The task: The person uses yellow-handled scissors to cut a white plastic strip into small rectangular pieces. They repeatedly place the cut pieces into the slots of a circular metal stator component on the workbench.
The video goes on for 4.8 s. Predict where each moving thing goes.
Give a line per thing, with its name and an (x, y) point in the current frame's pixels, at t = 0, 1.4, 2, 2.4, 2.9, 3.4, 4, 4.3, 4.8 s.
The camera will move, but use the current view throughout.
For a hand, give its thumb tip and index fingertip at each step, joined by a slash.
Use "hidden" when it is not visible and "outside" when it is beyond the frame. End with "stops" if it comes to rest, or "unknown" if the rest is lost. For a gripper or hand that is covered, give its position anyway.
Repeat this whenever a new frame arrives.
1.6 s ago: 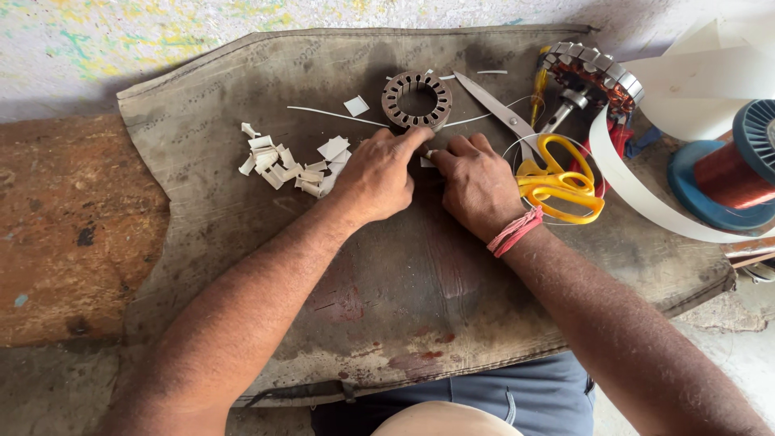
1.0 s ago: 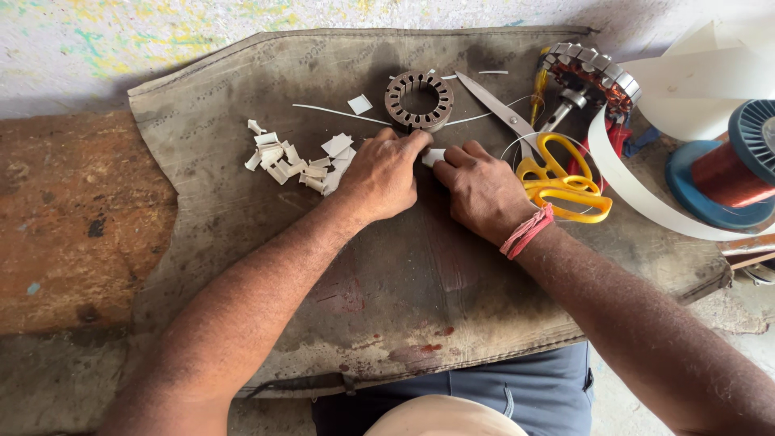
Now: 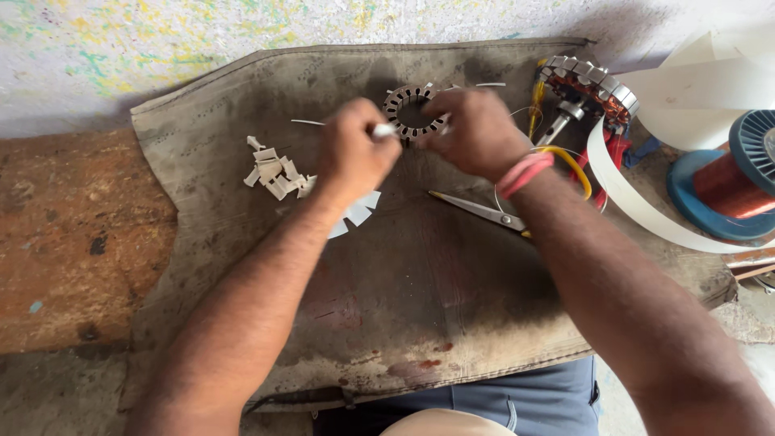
circular slotted metal stator: (415, 113) (437, 110) (432, 108) (432, 109) (432, 108) (433, 109) (429, 119) stops
small white rectangular plastic piece: (384, 130) (414, 106) (416, 120) (422, 117) (436, 120) (439, 122) stops
left hand: (389, 133)/(380, 132) (407, 99)/(408, 89) (417, 111)/(414, 111) (415, 108)/(413, 108) (414, 112)/(413, 119) (422, 115)/(414, 119) (424, 116)/(414, 119) (415, 117)/(412, 122) (414, 116)/(417, 121)
right hand: (421, 142)/(427, 115) (440, 89)/(438, 62) (434, 94)/(438, 69) (431, 95)/(435, 67) (430, 95)/(434, 69) (430, 97)/(434, 68) (458, 62)/(464, 49) (469, 42)/(476, 30) (531, 178)/(547, 157)

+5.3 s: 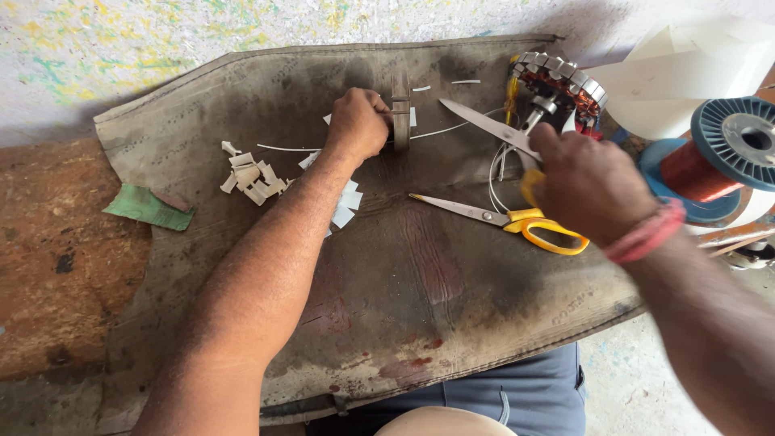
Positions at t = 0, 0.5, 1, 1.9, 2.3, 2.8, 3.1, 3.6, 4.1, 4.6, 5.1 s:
yellow-handled scissors: (518, 140) (654, 154) (470, 139) (451, 150) (437, 157) (428, 160) (427, 157) (425, 158) (425, 159) (424, 160) (467, 142)
small white rectangular plastic piece: (412, 117) (409, 118) (383, 115) (384, 70) (384, 68) (381, 67) (380, 68) (380, 68) (379, 69) (376, 70) (349, 70)
left hand: (387, 117)/(384, 119) (388, 116)/(384, 118) (376, 110)/(374, 116) (375, 74)/(365, 78) (382, 69)/(383, 52) (384, 67)/(381, 57) (384, 67)/(380, 57) (384, 65)/(381, 58) (383, 66)/(379, 56) (383, 67)/(380, 58) (341, 65)/(351, 50)
right hand: (535, 177)/(552, 153) (687, 184)/(681, 142) (475, 183)/(474, 130) (475, 209)/(459, 150) (466, 231)/(445, 159) (456, 235)/(443, 161) (459, 234)/(443, 164) (459, 235)/(443, 164) (457, 235)/(443, 164) (455, 238)/(441, 167) (475, 193)/(474, 148)

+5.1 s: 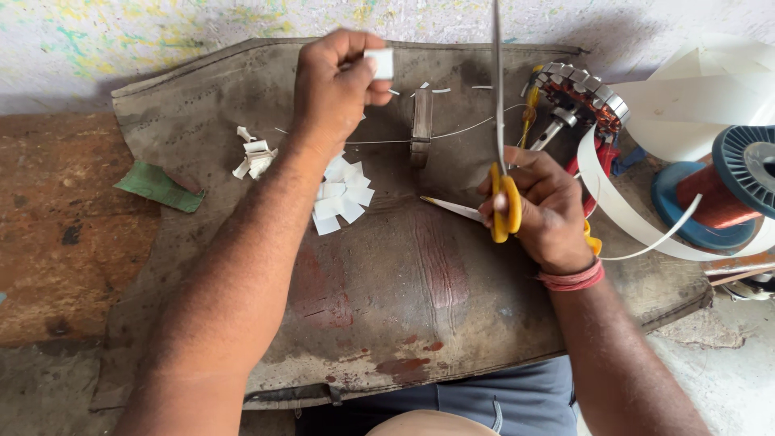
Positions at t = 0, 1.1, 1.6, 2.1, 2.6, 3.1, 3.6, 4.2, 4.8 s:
yellow-handled scissors: (500, 148) (528, 157) stops
small white rectangular plastic piece: (379, 64) (404, 128) (424, 130) (424, 131) (389, 103) (388, 128) (413, 176) (418, 183) (417, 183)
left hand: (372, 59)/(384, 44) (395, 124)/(402, 123) (399, 123)/(403, 129) (398, 123)/(395, 132) (383, 96)/(385, 101) (403, 113)/(383, 114) (421, 173)/(412, 158) (413, 171)/(412, 135) (408, 176)/(407, 169)
right hand: (495, 200)/(498, 154) (449, 120)/(424, 73) (451, 128)/(428, 76) (440, 130)/(430, 71) (440, 101)/(444, 70) (439, 105)/(469, 108) (437, 132)/(445, 123) (421, 176)/(415, 164) (425, 179)/(425, 174)

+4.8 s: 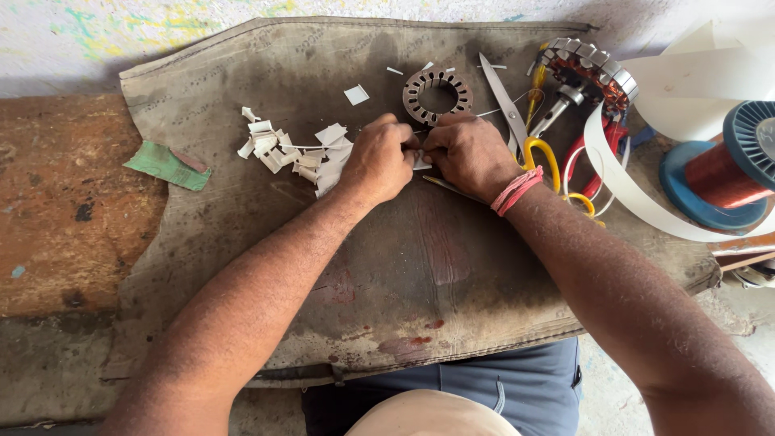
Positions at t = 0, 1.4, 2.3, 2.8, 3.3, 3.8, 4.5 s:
yellow-handled scissors with yellow tip: (504, 206) (504, 206) (518, 178) (510, 174) (509, 176) (506, 176) (496, 176)
left hand: (413, 155)/(412, 147) (402, 163)/(405, 168) (424, 171)/(412, 163) (419, 174)/(413, 166) (422, 175)/(411, 168) (423, 165)/(416, 155) (397, 159)/(417, 123)
right hand: (430, 156)/(429, 152) (445, 166)/(429, 156) (452, 161)/(464, 159) (442, 154)/(454, 153) (442, 155)/(454, 153) (450, 145)/(460, 142) (442, 165)/(426, 150)

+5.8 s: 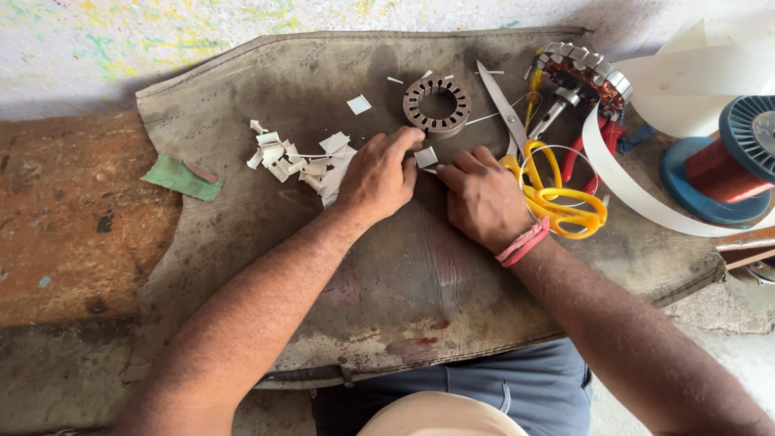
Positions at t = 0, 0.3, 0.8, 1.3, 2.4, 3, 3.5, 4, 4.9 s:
yellow-handled scissors with yellow tip: (509, 195) (511, 198) (510, 197) (509, 197) (513, 197) (528, 195) (535, 180) stops
small white rectangular plastic piece: (425, 157) (426, 155) (368, 100) (358, 103) stops
small white rectangular plastic piece: hidden hidden hidden hidden (332, 143) (407, 140) (430, 164) (361, 86) (427, 167)
folded cream insulation piece: hidden hidden hidden hidden hidden hidden hidden (398, 182) (287, 207)
left hand: (411, 163)/(420, 135) (425, 165)/(413, 148) (362, 93)/(357, 96) (340, 134)/(344, 129) (336, 140)/(321, 135) (404, 136)/(419, 131) (428, 156)/(428, 150) (350, 83)/(346, 82) (416, 155)/(423, 153)
right hand: (453, 191)/(439, 174) (451, 193)/(451, 182) (450, 188)/(452, 182) (452, 187)/(453, 181) (453, 184)/(455, 179) (482, 157)/(478, 152) (450, 173)/(448, 166) (408, 221)/(397, 192) (456, 153)/(458, 136)

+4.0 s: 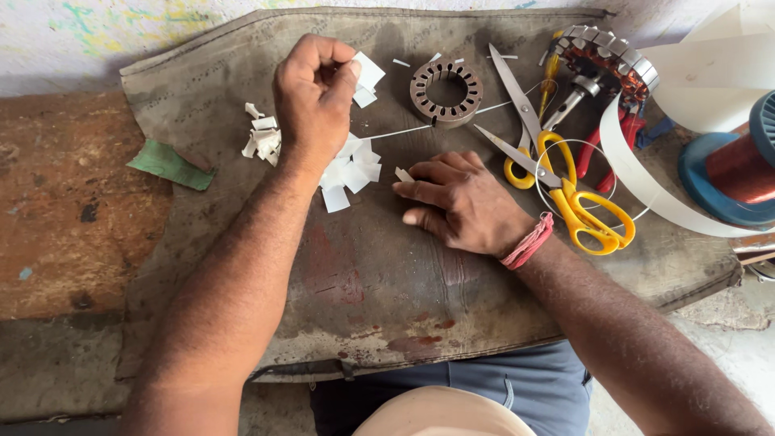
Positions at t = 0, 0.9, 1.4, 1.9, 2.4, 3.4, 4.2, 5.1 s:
yellow-handled scissors with yellow tip: (541, 173) (541, 173) (541, 173) (541, 173) (541, 173) (549, 181) (527, 196) (525, 160)
small white rectangular plastic piece: (367, 70) (435, 159) (440, 170) (439, 168) (440, 169) (436, 166) (438, 156) (440, 152)
folded cream insulation piece: (403, 176) (285, 200) stops
left hand: (356, 67)/(352, 66) (423, 147)/(431, 145) (433, 156)/(437, 130) (432, 163)/(428, 151) (424, 164)/(426, 162) (428, 172)/(425, 170) (427, 158)/(415, 153) (428, 175)/(426, 161)
right hand: (413, 219)/(403, 187) (467, 147)/(470, 129) (446, 166)/(443, 148) (447, 165)/(447, 153) (451, 165)/(450, 161) (493, 165)/(490, 139) (458, 168)/(459, 162) (450, 154)/(455, 144)

